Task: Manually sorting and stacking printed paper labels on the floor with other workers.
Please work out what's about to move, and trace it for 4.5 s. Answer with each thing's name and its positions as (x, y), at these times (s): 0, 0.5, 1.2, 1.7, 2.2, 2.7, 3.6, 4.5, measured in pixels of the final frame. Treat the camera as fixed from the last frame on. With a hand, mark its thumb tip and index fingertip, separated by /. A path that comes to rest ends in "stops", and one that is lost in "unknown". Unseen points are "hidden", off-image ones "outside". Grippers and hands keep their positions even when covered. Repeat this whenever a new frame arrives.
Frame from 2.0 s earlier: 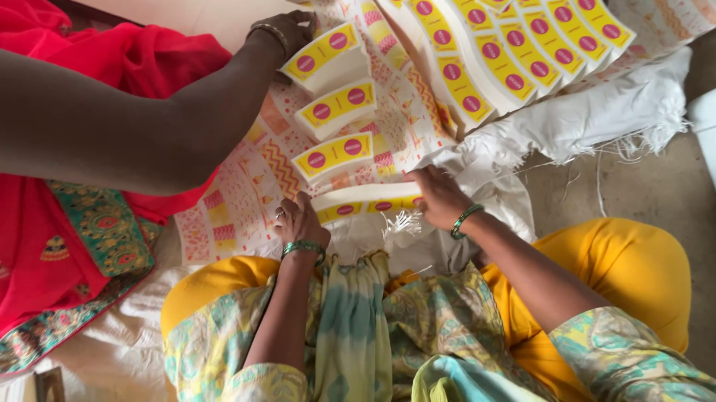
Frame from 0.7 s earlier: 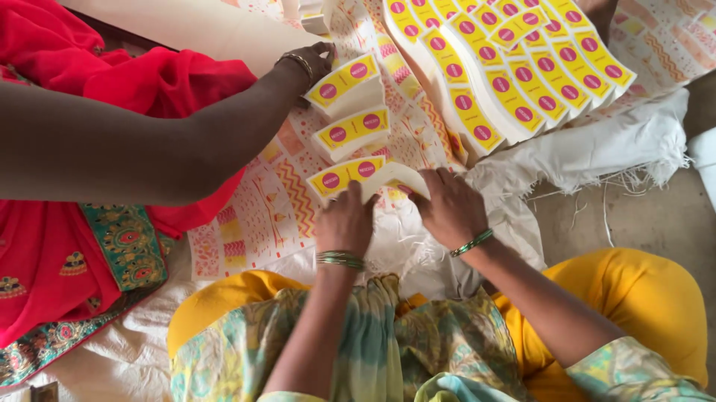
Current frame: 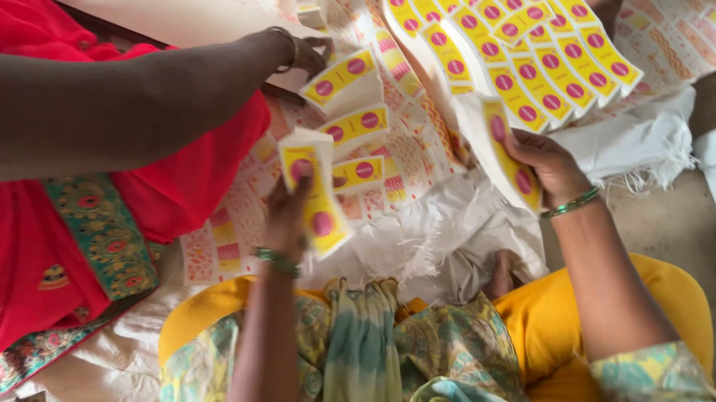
stack of yellow paper labels: (313, 195) (313, 185) (395, 218) (390, 217) (382, 220) (379, 212) (353, 228) (353, 228)
stack of yellow paper labels: (458, 80) (458, 80) (458, 80) (458, 80) (458, 80) (458, 80) (458, 80) (463, 94)
left hand: (310, 173)/(325, 170) (306, 164)/(308, 165) (365, 193)/(379, 185) (387, 235)/(379, 203) (365, 236)/(362, 206) (361, 222)/(351, 197) (374, 196)/(379, 175) (445, 93)/(446, 107)
right hand: (503, 159)/(488, 156) (662, 168)/(660, 173) (405, 210)/(401, 198) (415, 228)/(399, 180) (398, 232)/(381, 202) (395, 218)/(393, 189) (460, 171)/(463, 156) (480, 144)/(493, 121)

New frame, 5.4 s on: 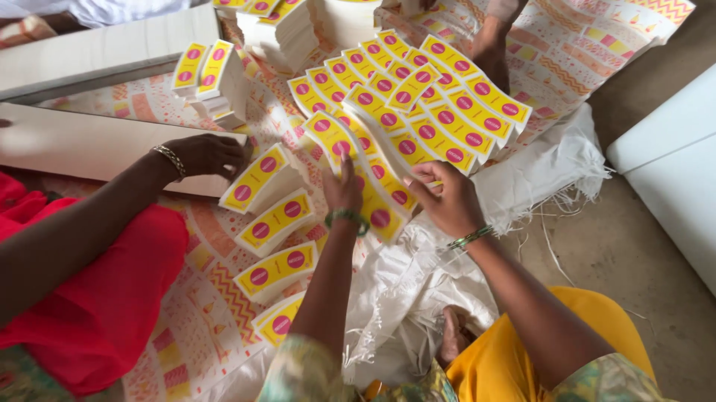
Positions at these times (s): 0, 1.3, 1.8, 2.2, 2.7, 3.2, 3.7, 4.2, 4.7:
stack of yellow paper labels: (360, 176) outside outside outside (356, 334) (351, 378) outside outside (296, 318)
left hand: (346, 154)/(343, 170) outside outside outside (314, 313)/(323, 297) (302, 360)/(356, 336) outside outside (281, 342)/(270, 307)
right hand: (404, 184)/(415, 172) outside outside outside (381, 324)/(376, 319) (362, 367)/(370, 345) outside outside/(246, 384) (314, 323)/(294, 297)

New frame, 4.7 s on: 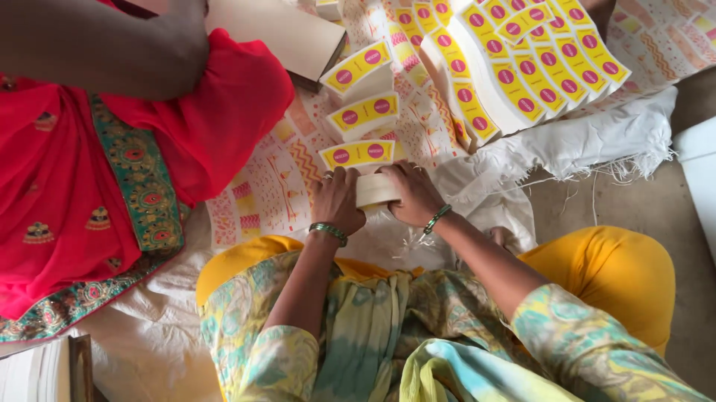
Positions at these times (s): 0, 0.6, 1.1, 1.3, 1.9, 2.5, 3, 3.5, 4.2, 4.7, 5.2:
stack of yellow paper labels: (376, 189) (374, 180) (365, 178) (365, 186) (363, 197) (365, 187) (366, 187) (369, 191) (374, 195) stops
left hand: (352, 210)/(352, 177) (356, 198)/(353, 161) (347, 190)/(332, 160) (347, 182)/(328, 169) (361, 222)/(319, 166) (350, 218)/(332, 164) (344, 211)/(332, 169) (362, 214)/(326, 163) (334, 145)/(323, 139) (337, 149)/(332, 142) (344, 157)/(342, 150)
right hand: (388, 199)/(381, 170) (381, 190)/(368, 153) (394, 186)/(385, 155) (396, 179)/(387, 168) (406, 185)/(413, 145) (410, 215)/(409, 171) (416, 211)/(405, 175) (468, 155)/(473, 135) (470, 129)/(475, 107) (470, 124)/(468, 115) (458, 97)/(461, 73)

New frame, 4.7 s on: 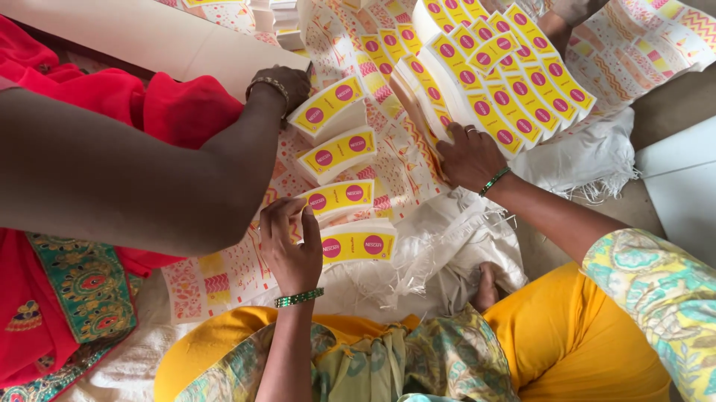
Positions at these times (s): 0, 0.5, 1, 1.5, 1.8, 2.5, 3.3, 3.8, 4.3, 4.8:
stack of yellow paper labels: (432, 107) (425, 104) (436, 99) (481, 160) (460, 364) outside (426, 245) (446, 285) (332, 261) (412, 254)
left hand: (306, 208)/(301, 202) (316, 213)/(313, 206) (322, 212)/(322, 206) (352, 218)/(368, 221) (396, 269)/(454, 336) outside/(517, 377) (385, 270)/(404, 260) (403, 310)/(428, 268) (344, 262)/(324, 240) (367, 235)/(387, 217)
right hand: (448, 157)/(446, 148) (433, 126)/(434, 100) (434, 105)/(449, 88) (479, 163)/(453, 131) (515, 354)/(453, 317) outside/(578, 372) (453, 234)/(442, 257) (470, 259)/(450, 255) (481, 201)/(480, 214) (419, 238)/(416, 231)

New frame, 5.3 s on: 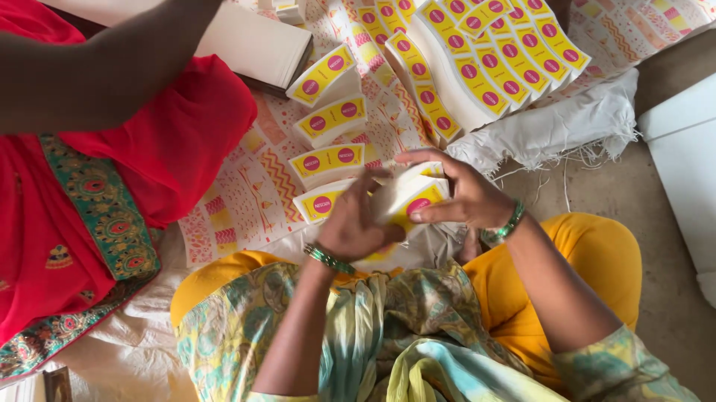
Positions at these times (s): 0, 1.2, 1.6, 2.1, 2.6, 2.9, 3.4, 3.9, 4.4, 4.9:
stack of yellow paper labels: (403, 207) (338, 159) (344, 144) (355, 168) stops
stack of yellow paper labels: (423, 83) (423, 83) (423, 83) (423, 83) (423, 83) (449, 92) (451, 80) (437, 78) (458, 89) (497, 304)
left hand: (406, 234)/(387, 174) (332, 185)/(303, 148) (322, 157)/(291, 136) (311, 149)/(287, 135) (326, 150)/(316, 139) (323, 147)/(314, 138) (319, 142)/(313, 138) (317, 135)/(313, 135) (333, 134)/(328, 135) (387, 221)/(449, 271)
right hand: (419, 217)/(402, 161) (360, 172)/(355, 128) (364, 145)/(364, 125) (432, 127)/(443, 108) (466, 153)/(467, 138) (460, 151)/(457, 132) (457, 140)/(456, 130) (434, 99)/(444, 79) (465, 100)/(450, 66) (534, 279)/(468, 215)

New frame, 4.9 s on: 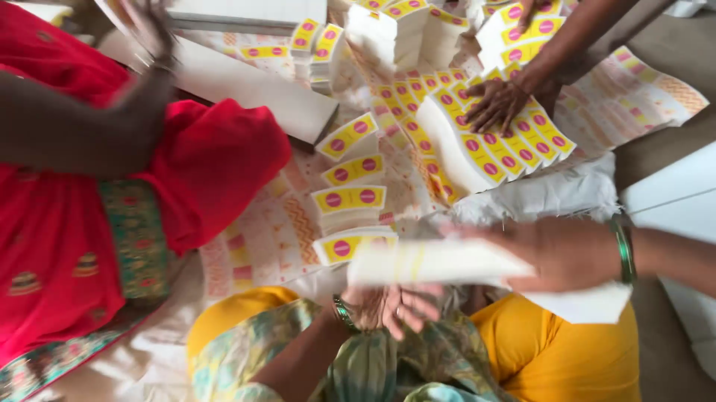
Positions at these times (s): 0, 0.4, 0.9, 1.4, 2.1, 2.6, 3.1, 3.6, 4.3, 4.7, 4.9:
stack of yellow paper labels: (481, 264) (504, 353) (520, 364) (456, 312) (368, 220) (411, 268) (414, 158) (394, 163) (370, 175) (370, 160) (370, 160)
left hand: (382, 237)/(436, 282) (470, 371)/(474, 367) (470, 388)/(465, 360) (416, 335)/(435, 324) (362, 221)/(359, 226) (419, 280)/(413, 270) (332, 173)/(339, 177) (337, 165)/(332, 177) (328, 177)/(315, 179) (313, 198)/(309, 200) (310, 206)/(304, 203)
right hand: (509, 283)/(452, 228) (538, 369)/(495, 354) (518, 367)/(522, 340) (488, 305)/(473, 305) (442, 198)/(429, 194) (419, 242)/(420, 208) (433, 156)/(423, 153) (408, 157)/(400, 159) (387, 168)/(394, 171) (466, 186)/(463, 180) (461, 181)/(457, 176)

